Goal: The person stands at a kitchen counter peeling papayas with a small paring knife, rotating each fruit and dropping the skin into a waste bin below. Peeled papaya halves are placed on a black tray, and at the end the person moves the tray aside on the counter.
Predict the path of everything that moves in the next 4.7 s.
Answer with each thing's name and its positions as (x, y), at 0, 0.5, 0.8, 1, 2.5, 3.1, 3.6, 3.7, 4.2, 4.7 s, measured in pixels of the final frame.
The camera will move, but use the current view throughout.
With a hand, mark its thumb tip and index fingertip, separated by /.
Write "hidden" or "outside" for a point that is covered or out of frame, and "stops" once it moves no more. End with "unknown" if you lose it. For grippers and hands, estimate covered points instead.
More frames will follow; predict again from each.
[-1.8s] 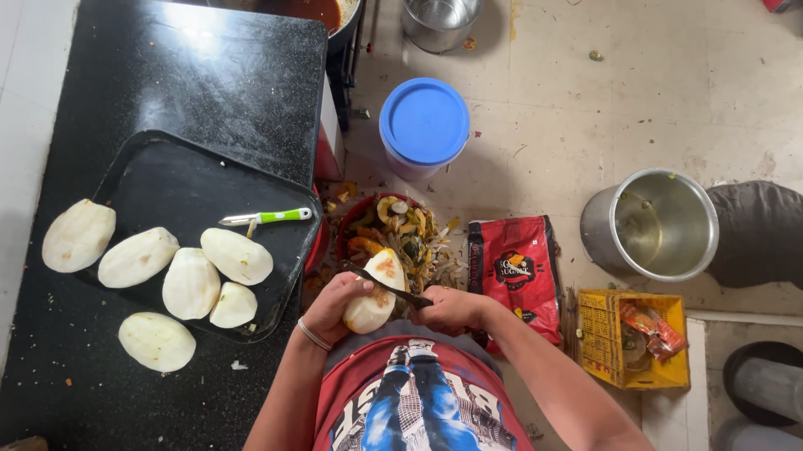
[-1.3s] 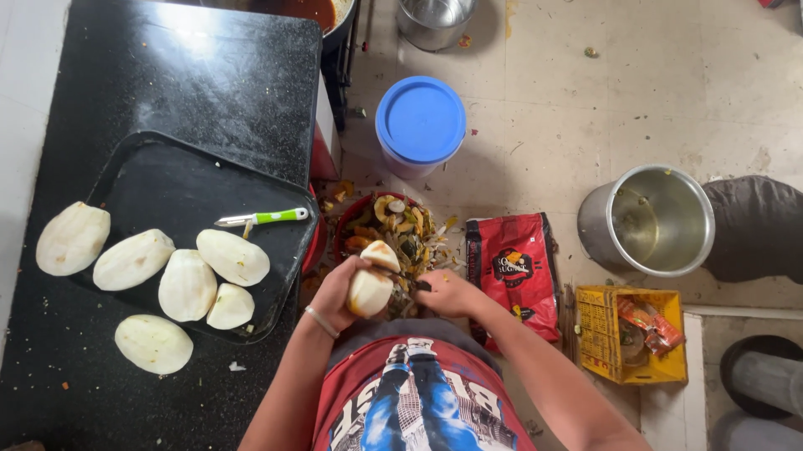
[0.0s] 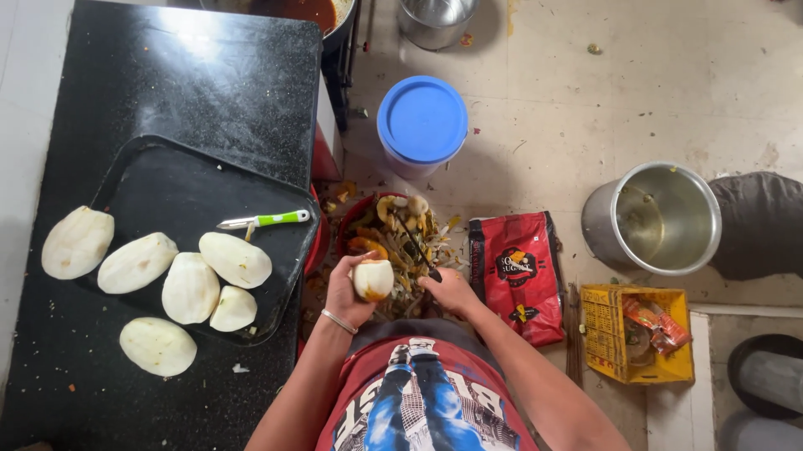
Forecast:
peeled papaya piece with orange blemish: (373, 279) (373, 289) (366, 284) (373, 284) (381, 293) (381, 287) (385, 295) (385, 296) (378, 303) (383, 294)
black-handled knife: (418, 248) (407, 279) (407, 282) (381, 284) (433, 270) (385, 296) (388, 292) (388, 290) (390, 286) (406, 260)
left hand: (362, 257)/(379, 252) (361, 284)/(372, 258) (355, 282)/(363, 263) (361, 282)/(366, 253) (379, 282)/(377, 269) (373, 307)/(386, 261) (388, 292)/(390, 270) (388, 286)/(392, 274) (387, 283)/(390, 278) (368, 263)/(390, 261)
right hand: (421, 281)/(431, 290) (390, 312)/(386, 265) (403, 295)/(410, 283) (408, 308)/(418, 298) (430, 282)/(442, 284) (422, 312)/(434, 302) (424, 309)/(434, 300) (427, 310)/(433, 296) (423, 306)/(434, 296) (427, 287)/(440, 285)

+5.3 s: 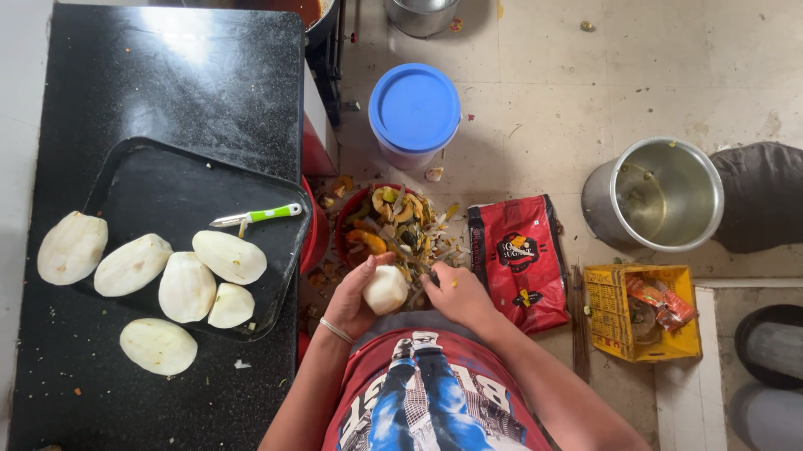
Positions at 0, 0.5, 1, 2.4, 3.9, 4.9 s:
peeled papaya piece with orange blemish: (385, 288) (378, 266) (379, 265) (372, 313) (383, 345) (210, 391)
black-handled knife: (427, 267) (389, 265) (384, 260) (382, 317) (456, 246) (239, 134)
left hand: (372, 257)/(394, 256) (363, 262)/(362, 245) (363, 260)/(356, 248) (329, 296)/(367, 284) (349, 318)/(385, 319) (259, 366)/(212, 371)
right hand: (423, 282)/(436, 280) (411, 292)/(420, 285) (413, 289)/(421, 278) (413, 315)/(418, 305) (440, 258)/(449, 262) (287, 146)/(284, 129)

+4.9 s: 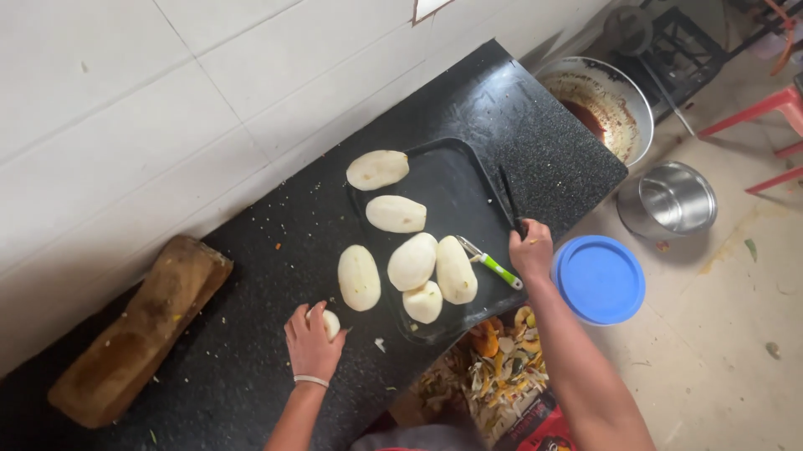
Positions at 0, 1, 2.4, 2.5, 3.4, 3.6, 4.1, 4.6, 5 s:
peeled papaya piece with orange blemish: (327, 324) (289, 215) stops
black-handled knife: (512, 205) hidden (525, 190) stops
green and white peeler: (489, 263) (489, 263) (489, 263) (489, 263) (489, 263) (489, 263) (497, 244) (546, 183) (552, 174)
black tray: (437, 238) (437, 238) (437, 238) (437, 238) (437, 238) (437, 238) (451, 232) (447, 240) (405, 228)
peeled papaya half: (412, 261) (412, 261) (428, 209) (426, 216) (363, 253) (352, 246) stops
peeled papaya half: (455, 269) (416, 88) (385, 102) stops
small peeled papaya piece: (423, 302) (423, 302) (423, 302) (423, 302) (512, 149) (515, 142) stops
left hand: (344, 335)/(324, 305) (349, 226)/(346, 187) (458, 277)/(435, 224) (455, 286)/(438, 234) (377, 305)/(358, 270) (407, 301)/(393, 278) (411, 304)/(392, 292) (402, 309)/(398, 289) (318, 318)/(318, 282)
right hand: (515, 234)/(525, 223) (419, 136)/(418, 90) (439, 166)/(440, 155) (439, 217)/(438, 203) (501, 181)/(520, 163) (511, 169)/(527, 147) (506, 268)/(505, 252) (542, 199)/(551, 192) (506, 180)/(478, 181)

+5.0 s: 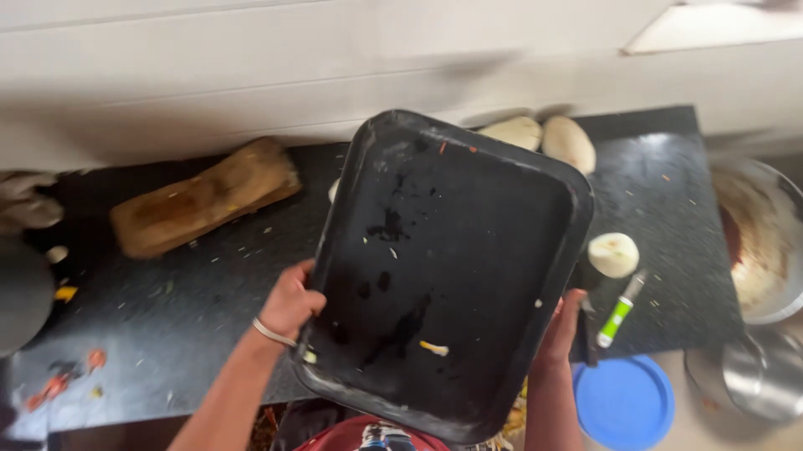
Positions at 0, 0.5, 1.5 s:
black tray: (442, 276) (257, 299) (268, 330)
left hand: (319, 305)/(338, 271) (151, 258)/(150, 233) (168, 390)/(151, 380)
right hand: (567, 286)/(540, 266) (346, 317)/(349, 296) (351, 369)/(337, 359)

